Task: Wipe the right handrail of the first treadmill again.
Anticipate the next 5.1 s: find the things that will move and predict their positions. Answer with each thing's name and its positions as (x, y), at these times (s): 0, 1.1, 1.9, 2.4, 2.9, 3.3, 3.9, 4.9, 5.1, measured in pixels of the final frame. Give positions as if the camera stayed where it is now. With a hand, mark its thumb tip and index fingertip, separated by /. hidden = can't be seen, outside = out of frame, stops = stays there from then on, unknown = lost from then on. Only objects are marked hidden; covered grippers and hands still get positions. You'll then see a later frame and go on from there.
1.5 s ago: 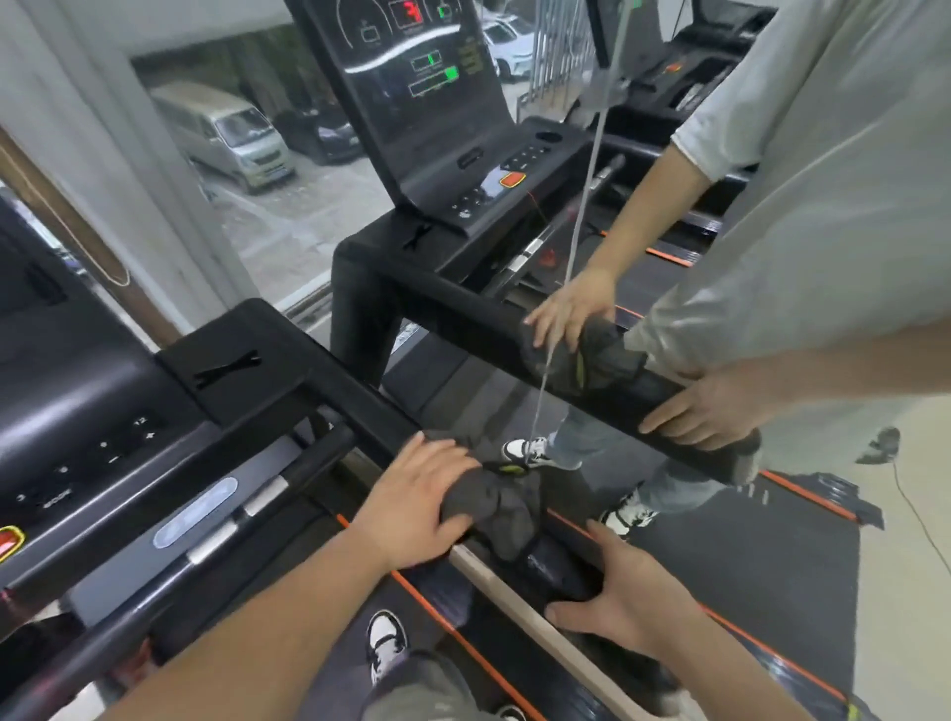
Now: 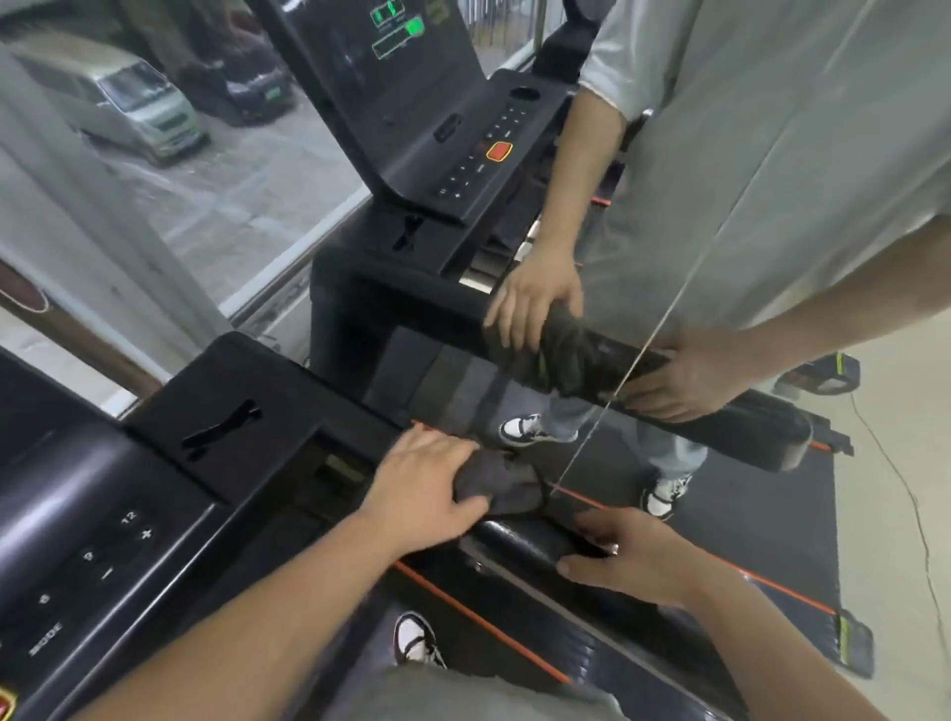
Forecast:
gray and green rag: (499, 483) (684, 599) (563, 635) (416, 488) (499, 546) (600, 631) (923, 704) (640, 571) (553, 530)
left hand: (481, 500)/(474, 456) (735, 648)/(681, 585) (597, 636)/(566, 616) (440, 480)/(384, 500) (523, 539)/(470, 549) (632, 623)/(589, 644) outside/(886, 688) (500, 538)/(517, 529) (444, 530)/(463, 520)
right hand: (563, 573)/(571, 551) (843, 634)/(818, 669) (624, 561)/(621, 566) (566, 508)/(590, 547) (594, 542)/(605, 583) (772, 615)/(790, 675) outside/(927, 693) (608, 575)/(619, 536) (530, 554)/(551, 513)

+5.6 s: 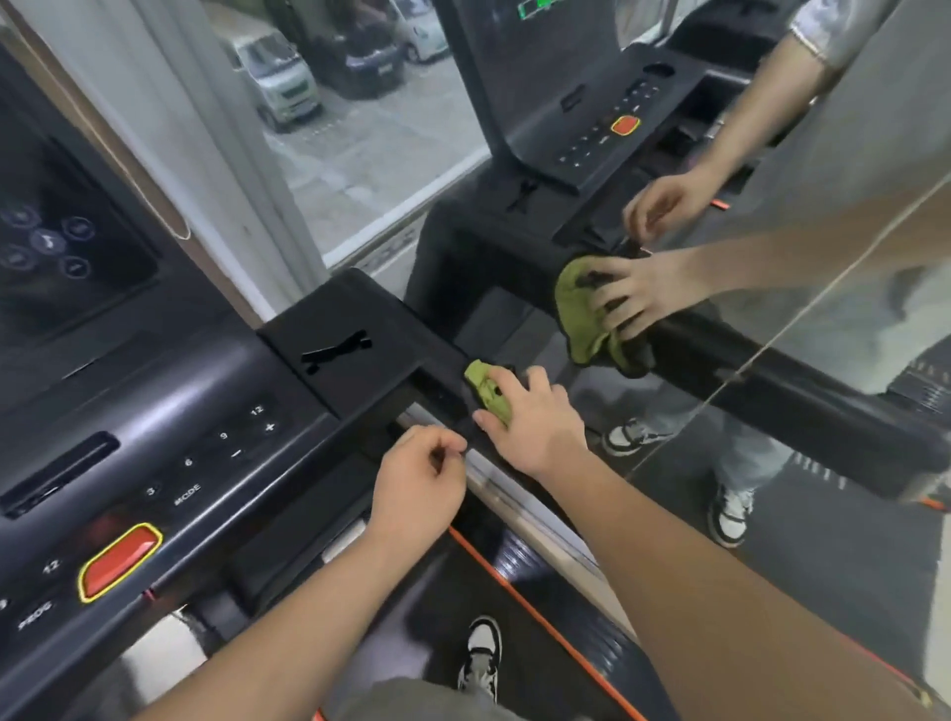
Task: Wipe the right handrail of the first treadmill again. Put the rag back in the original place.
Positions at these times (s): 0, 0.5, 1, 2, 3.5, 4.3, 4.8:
gray and green rag: (490, 389) (742, 592) outside (777, 649) outside hidden hidden
left hand: (448, 458)/(465, 450) (679, 552)/(710, 555) (756, 699)/(784, 701) outside outside unknown
right hand: (478, 411)/(493, 372) (731, 608)/(738, 563) outside/(894, 683) outside/(781, 698) outside unknown

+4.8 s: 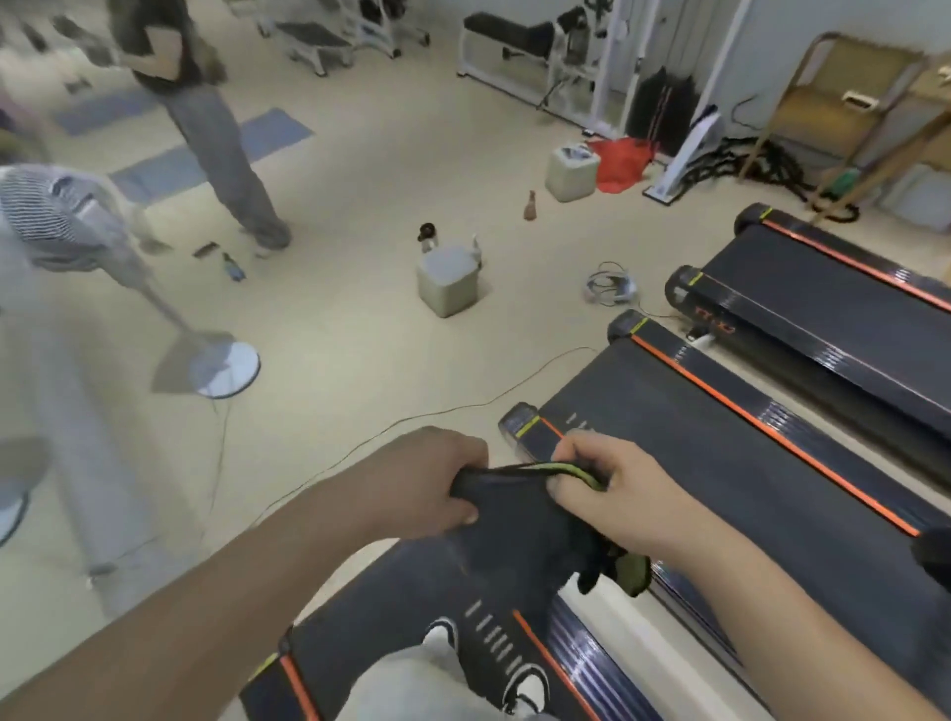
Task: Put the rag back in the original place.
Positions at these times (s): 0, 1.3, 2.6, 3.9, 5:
gray and green rag: (528, 528) (325, 231) (432, 197) (435, 257) (439, 256)
left hand: (471, 507)/(470, 486) (273, 223)/(266, 217) (426, 183)/(421, 183) (423, 252)/(424, 250) (440, 238)/(436, 235)
right hand: (556, 480)/(563, 488) (381, 217)/(374, 217) (455, 202)/(453, 199) (442, 268)/(443, 270) (458, 256)/(461, 258)

